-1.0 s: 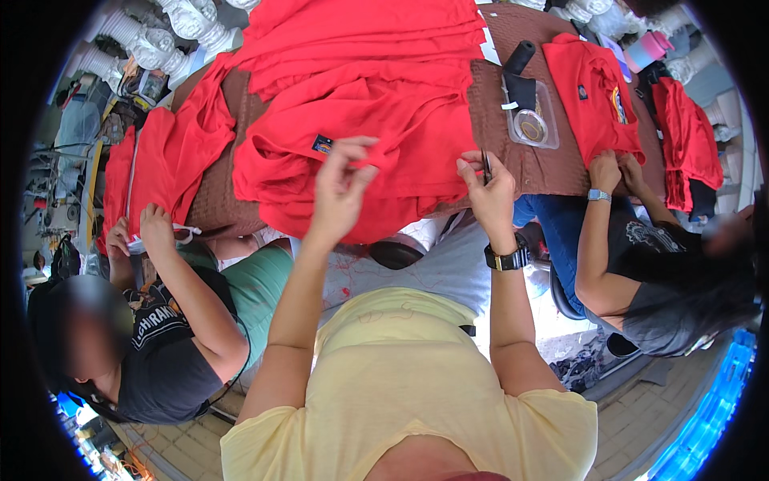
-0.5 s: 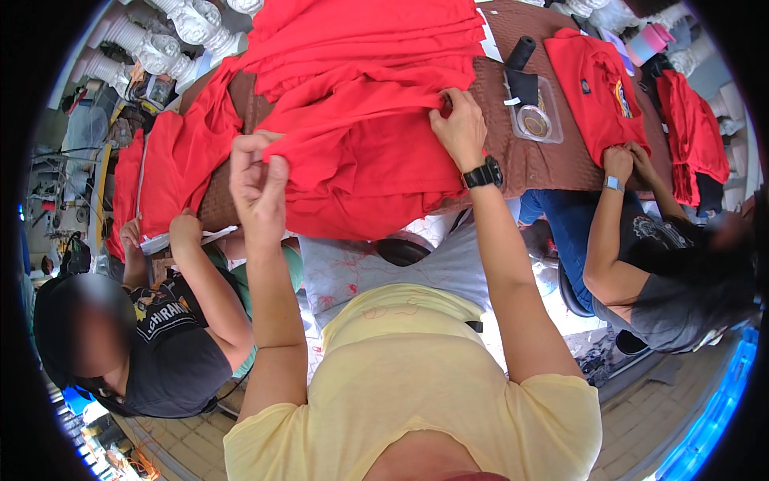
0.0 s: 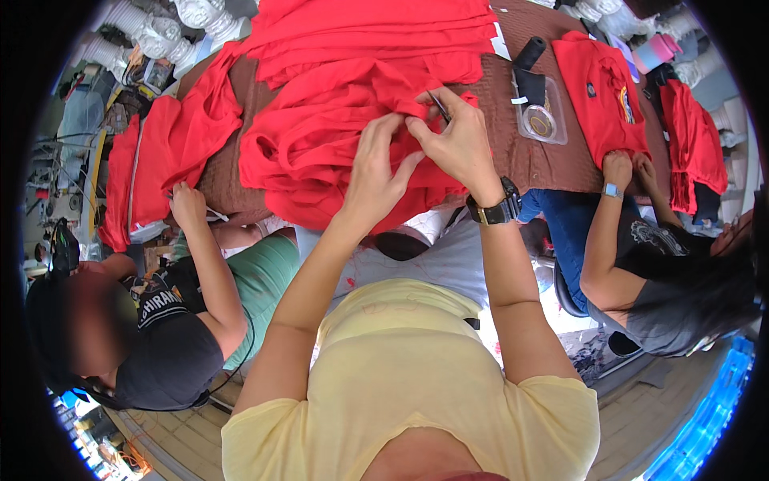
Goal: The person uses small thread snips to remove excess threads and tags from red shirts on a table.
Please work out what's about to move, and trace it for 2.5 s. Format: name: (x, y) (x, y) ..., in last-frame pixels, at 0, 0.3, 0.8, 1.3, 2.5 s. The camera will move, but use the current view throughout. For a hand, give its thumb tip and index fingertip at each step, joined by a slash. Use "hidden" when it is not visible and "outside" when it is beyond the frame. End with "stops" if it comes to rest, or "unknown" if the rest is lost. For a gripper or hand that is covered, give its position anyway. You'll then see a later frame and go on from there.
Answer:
red shirt: (348, 132) (349, 126) (354, 134) (355, 135) (365, 134)
small black thread snips: (440, 107) (463, 110) (477, 100) (447, 148) (426, 176)
left hand: (411, 146)/(399, 122) (404, 104)/(393, 73) (404, 156)/(383, 109) (402, 159)/(390, 139) (405, 163)/(408, 164)
right hand: (419, 121)/(423, 101) (440, 118)/(442, 92) (458, 104)/(459, 90) (420, 144)/(425, 144) (428, 151)/(419, 186)

